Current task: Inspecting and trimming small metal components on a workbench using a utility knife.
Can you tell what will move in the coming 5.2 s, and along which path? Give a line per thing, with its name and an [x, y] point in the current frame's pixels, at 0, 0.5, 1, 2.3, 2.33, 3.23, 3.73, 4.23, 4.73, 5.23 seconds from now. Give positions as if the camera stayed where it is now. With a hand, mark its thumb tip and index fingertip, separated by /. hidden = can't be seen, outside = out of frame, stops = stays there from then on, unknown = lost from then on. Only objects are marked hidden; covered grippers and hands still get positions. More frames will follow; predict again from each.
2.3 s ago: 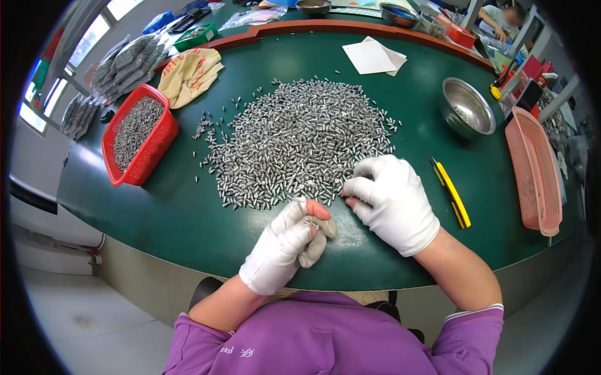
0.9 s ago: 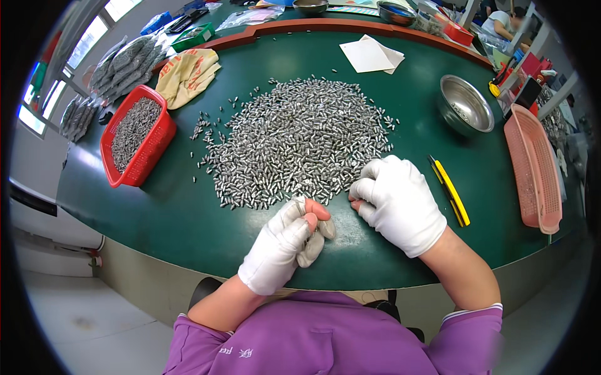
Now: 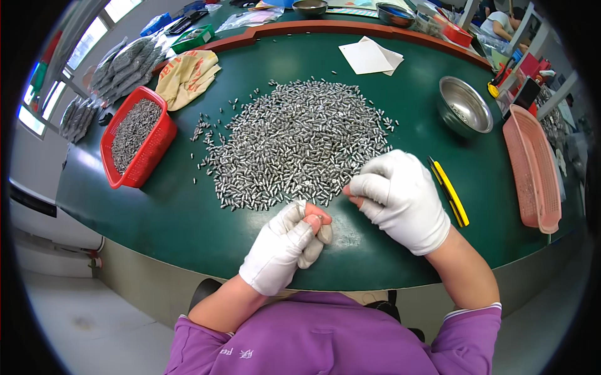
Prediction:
handful of small metal pins: hidden hidden hidden hidden hidden [309, 224] [310, 224] [306, 237] [306, 239] [304, 220]
left hand: [315, 215]/[323, 219] [318, 219]/[326, 216] [321, 218]/[326, 218] [322, 220]/[325, 221] [322, 220]/[324, 223] [328, 222]/[327, 217] [323, 221]/[327, 219] [306, 214]/[314, 222] [306, 216]/[314, 220] [312, 223]/[314, 214]
right hand: [357, 201]/[357, 193] [364, 200]/[366, 193] [357, 202]/[362, 196] [337, 227]/[336, 211] [336, 228]/[335, 211] [335, 228]/[339, 216] [348, 204]/[349, 197] [368, 183]/[373, 178] [361, 195]/[363, 192] [406, 144]/[410, 139]

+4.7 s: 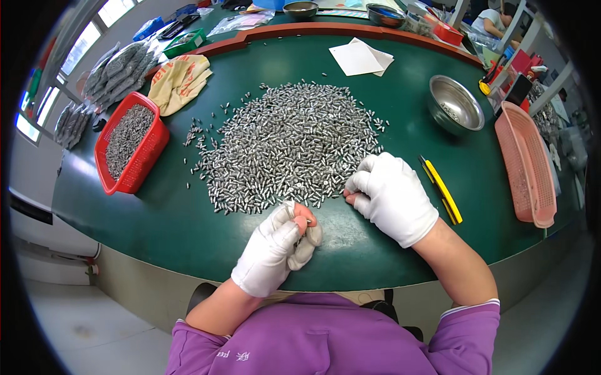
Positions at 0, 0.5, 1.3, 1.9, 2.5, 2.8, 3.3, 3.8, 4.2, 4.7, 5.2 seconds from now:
yellow utility knife: [443, 190] [443, 190] [443, 190] [443, 190] [443, 190] [443, 190] [444, 189] [445, 188] [352, 280] [321, 278] [318, 274]
handful of small metal pins: [300, 240] [297, 222] [296, 222] hidden hidden hidden hidden hidden hidden hidden hidden
small silver metal pin: hidden hidden hidden hidden [313, 221] [314, 220] [314, 219] [301, 244] [297, 252] stops
left hand: [299, 218]/[307, 221] [305, 225]/[307, 215] [305, 223]/[309, 217] [309, 218]/[318, 220] [306, 218]/[315, 220] [309, 218]/[316, 218] [308, 219]/[313, 218] [295, 246]/[292, 244] [291, 258]/[289, 253] [289, 258]/[285, 257] [288, 260]/[285, 260]
right hand: [353, 195]/[355, 192] [397, 143]/[401, 139] [370, 195]/[371, 192] [341, 221]/[335, 212] [360, 200]/[356, 195] [361, 197]/[359, 193] [400, 142]/[406, 128] [441, 196]/[452, 189] [361, 299]/[360, 261] [335, 311]/[326, 269] [338, 310]/[325, 271]

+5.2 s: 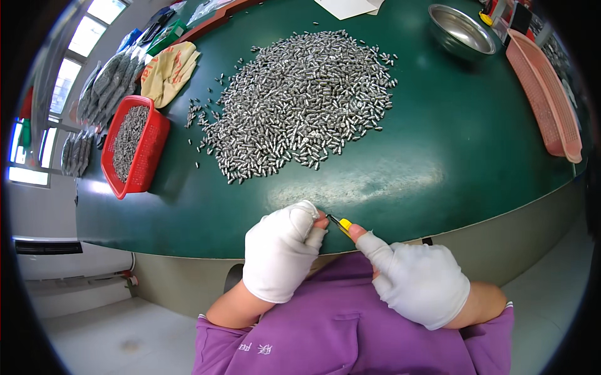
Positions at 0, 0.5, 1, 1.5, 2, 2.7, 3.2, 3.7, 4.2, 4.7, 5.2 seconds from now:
yellow utility knife: [351, 232] [472, 134] [446, 120] [446, 120] [446, 120] [446, 120] [446, 120] [446, 120] [446, 120] [446, 120] [452, 114]
handful of small metal pins: hidden hidden [317, 189] [312, 185] [307, 190] [307, 191] [190, 146] [133, 124] hidden hidden hidden
small silver metal pin: [326, 216] [282, 202] hidden hidden hidden hidden hidden hidden hidden hidden hidden
small silver metal pin: hidden hidden hidden hidden hidden hidden hidden [342, 155] [335, 159] [330, 197] [341, 204]
left hand: [316, 223]/[313, 222] [278, 202]/[281, 203] [302, 178]/[313, 168] [321, 182]/[327, 166] [321, 183]/[320, 184] [320, 184]/[325, 186] [327, 181]/[340, 178] [109, 123]/[125, 112] [181, 137]/[173, 123] [326, 198]/[318, 189] [332, 209]/[326, 202]
right hand: [379, 271]/[358, 227] [472, 168]/[479, 123] [384, 130]/[387, 123] [329, 175]/[329, 160] [342, 182]/[332, 168] [345, 177]/[342, 167] [345, 182]/[337, 168] [345, 156]/[349, 146] [345, 161]/[343, 154] [338, 195]/[331, 179] [459, 137]/[468, 123]

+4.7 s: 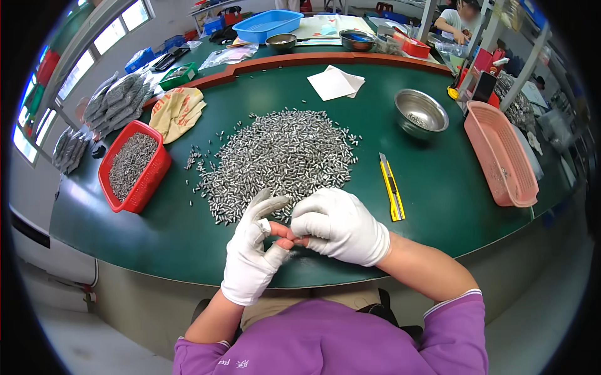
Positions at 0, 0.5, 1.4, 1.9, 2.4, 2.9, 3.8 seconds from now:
yellow utility knife: [392, 188] [400, 182] [324, 270] [324, 265] [401, 192] stops
small silver metal pin: [295, 241] [303, 250] [302, 252] [303, 252] [285, 247] hidden hidden
left hand: [291, 242]/[286, 235] [295, 254]/[292, 247] [292, 253]/[286, 248] [294, 252]/[286, 247] [287, 250]/[279, 245] [271, 223]/[277, 220] [280, 222]/[286, 228]
right hand: [300, 239]/[296, 226] [405, 200]/[414, 188] [344, 301]/[330, 268] [348, 300]/[329, 266] [414, 220]/[407, 193] [321, 205]/[321, 197] [307, 231]/[302, 223]

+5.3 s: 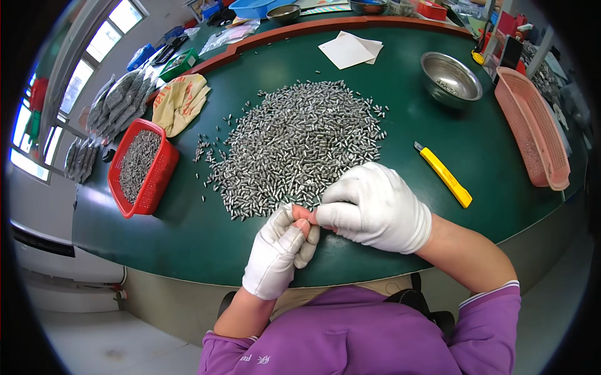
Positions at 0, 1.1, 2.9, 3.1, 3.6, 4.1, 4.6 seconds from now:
yellow utility knife: [445, 176] [375, 279] [459, 157] [456, 153] stops
left hand: [304, 221]/[306, 219] [314, 247]/[313, 245] [267, 218]/[271, 216] [261, 212]/[262, 204] [270, 203]/[269, 197] [267, 201]/[271, 195] [272, 205]/[277, 199]
right hand: [330, 221]/[327, 213] [381, 299]/[384, 254] [457, 194]/[460, 164] [396, 177]/[389, 151] [365, 137]/[360, 131] [405, 113]/[394, 104] [387, 120]/[380, 118]

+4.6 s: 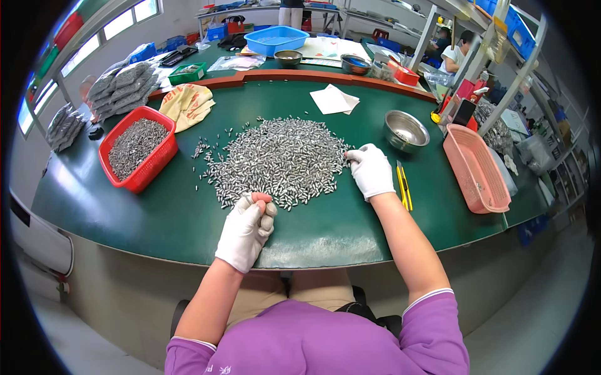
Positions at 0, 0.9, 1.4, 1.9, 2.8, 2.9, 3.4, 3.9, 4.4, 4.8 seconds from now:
left hand: [261, 200]/[265, 198] [331, 217]/[338, 227] [319, 202]/[328, 205] [321, 196]/[320, 200] [317, 199]/[321, 198] [317, 200]/[320, 197] [315, 193]/[322, 197] [316, 199]/[320, 199] [317, 194]/[320, 201] [316, 193]/[318, 200]
right hand: [353, 159]/[348, 156] [351, 178]/[350, 173] [338, 186]/[337, 180] [323, 204]/[325, 192] [343, 188]/[342, 182] [343, 188]/[342, 183] [345, 188]/[345, 184] [341, 187]/[341, 181] [330, 191]/[332, 183] [327, 199]/[326, 186]

